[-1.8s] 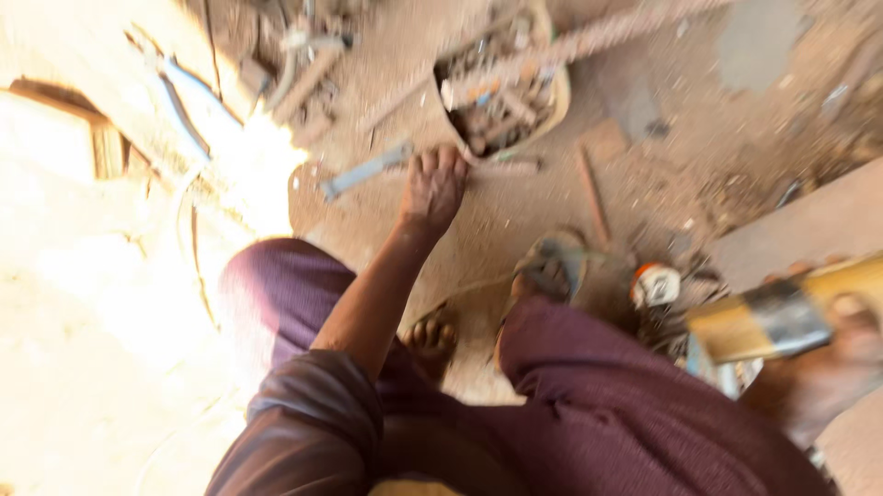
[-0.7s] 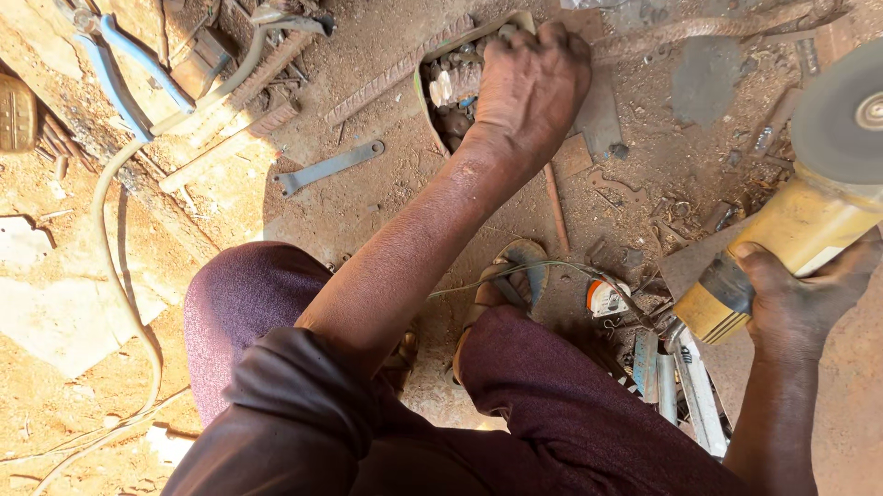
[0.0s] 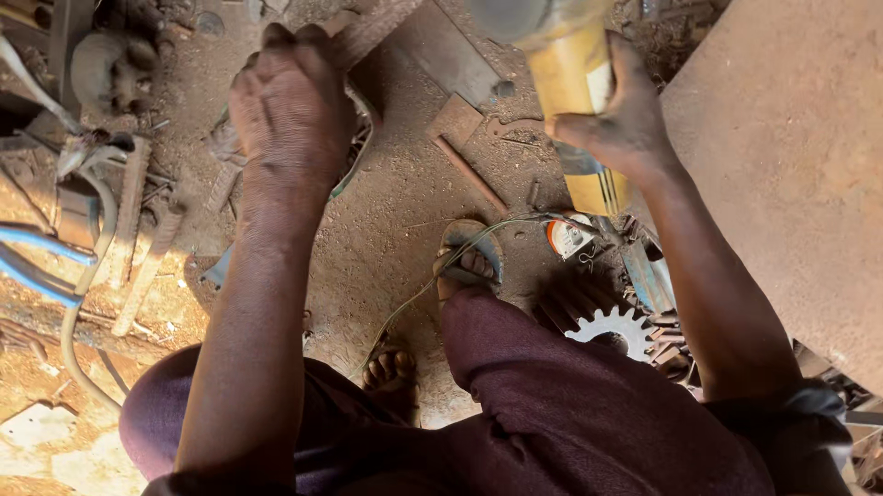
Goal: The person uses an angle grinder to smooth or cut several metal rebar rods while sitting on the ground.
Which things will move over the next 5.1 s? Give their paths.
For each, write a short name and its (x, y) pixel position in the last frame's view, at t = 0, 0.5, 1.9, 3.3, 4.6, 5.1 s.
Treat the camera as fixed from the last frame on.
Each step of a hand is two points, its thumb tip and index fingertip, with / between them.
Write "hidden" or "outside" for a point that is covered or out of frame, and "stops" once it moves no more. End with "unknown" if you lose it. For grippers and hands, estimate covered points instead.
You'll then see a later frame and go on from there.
yellow angle grinder: (568, 69) (542, 67) (529, 49) (515, 42) (540, 13) (531, 25)
long rusty rebar rod: (386, 14) (396, 8) (399, 8) (364, 7) (348, 7) (351, 8)
left hand: (310, 72)/(306, 43) (312, 87)/(299, 56) (297, 111)/(265, 55) (326, 124)/(294, 118) (335, 123)/(291, 78) (332, 125)/(304, 98)
right hand: (550, 124)/(583, 31) (533, 111)/(556, 3) (526, 110)/(558, 3) (519, 116)/outside (549, 97)/outside (541, 105)/outside

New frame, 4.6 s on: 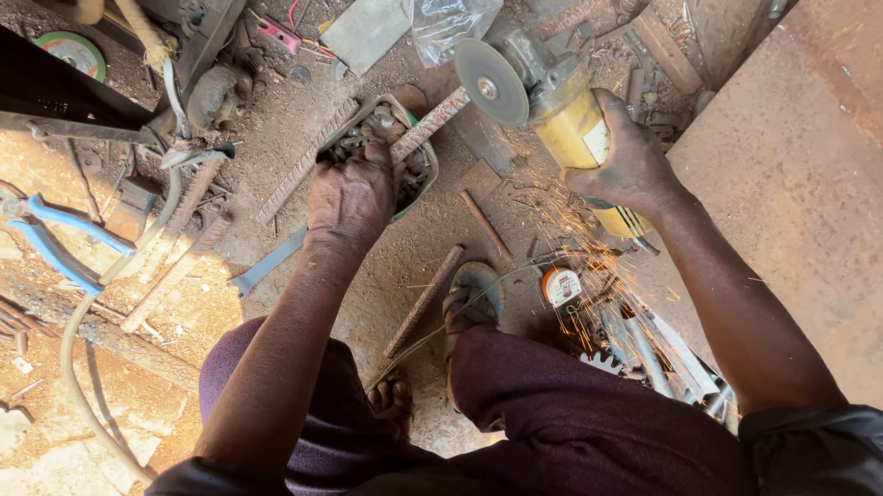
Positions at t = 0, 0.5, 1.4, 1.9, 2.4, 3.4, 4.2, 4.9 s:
long rusty rebar rod: (462, 96) (456, 99) (458, 96) (464, 93) (475, 84) (473, 74) (462, 86) (459, 89)
left hand: (392, 171)/(365, 132) (391, 172)/(370, 148) (400, 164)/(373, 135) (404, 165)/(370, 122) (402, 156)/(389, 140) (408, 153)/(390, 131) (397, 163)/(376, 146) (403, 165)/(381, 156)
right hand: (566, 179)/(592, 91) (558, 184)/(584, 90) (550, 177)/(579, 86) (554, 180)/(589, 85) (567, 174)/(611, 78) (572, 167)/(587, 90) (567, 172)/(595, 74) (569, 168)/(600, 63)

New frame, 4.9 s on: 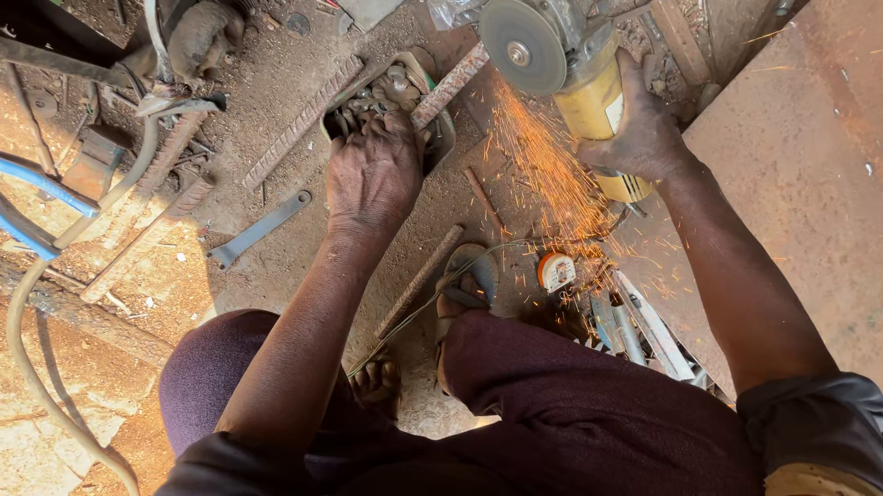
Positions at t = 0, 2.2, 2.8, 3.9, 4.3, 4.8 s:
yellow angle grinder: (586, 94) hidden (559, 89) (570, 100) (573, 91) (564, 85)
long rusty rebar rod: (479, 56) (419, 117) (465, 63) (471, 52) stops
left hand: (414, 134)/(389, 123) (404, 136)/(382, 137) (403, 140)/(377, 130) (409, 130)/(369, 114) (416, 122)/(378, 105) (389, 125)/(374, 87)

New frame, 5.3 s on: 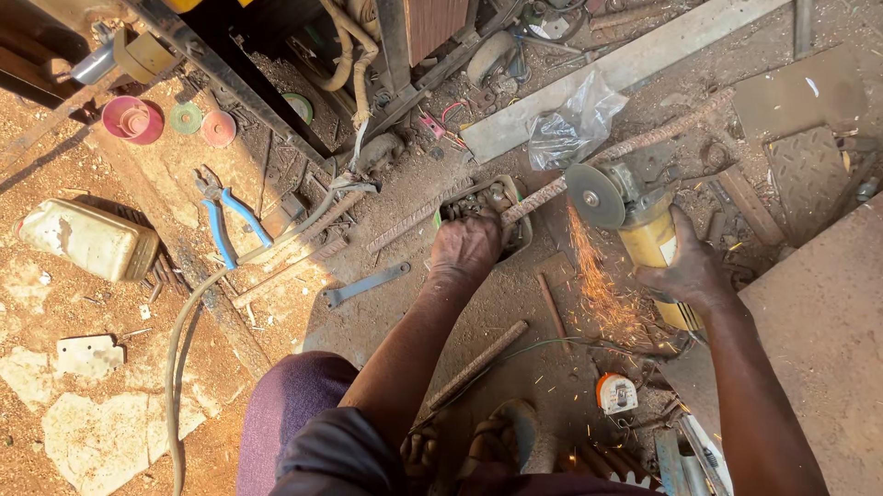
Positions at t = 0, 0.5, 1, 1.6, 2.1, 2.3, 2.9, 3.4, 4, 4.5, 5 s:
yellow angle grinder: (646, 237) (651, 227) (655, 228) (646, 234) (635, 215) (637, 220) (635, 225) (634, 229) (635, 230) (638, 244) (637, 243)
left hand: (506, 230)/(482, 211) (511, 222)/(489, 193) (497, 222)/(491, 204) (495, 229)/(482, 226) (491, 230)/(483, 206) (499, 231)/(485, 219) (489, 234)/(481, 236) (502, 233)/(479, 232) (504, 236)/(477, 227) stops
right hand: (641, 275)/(676, 203) (639, 267)/(677, 197) (642, 268)/(684, 197) (635, 275)/(676, 202) (632, 262)/(668, 190) (628, 262)/(663, 188) (626, 269)/(669, 197) (627, 272)/(670, 204) (625, 271)/(668, 199) (627, 287)/(670, 217) (630, 285)/(670, 213)

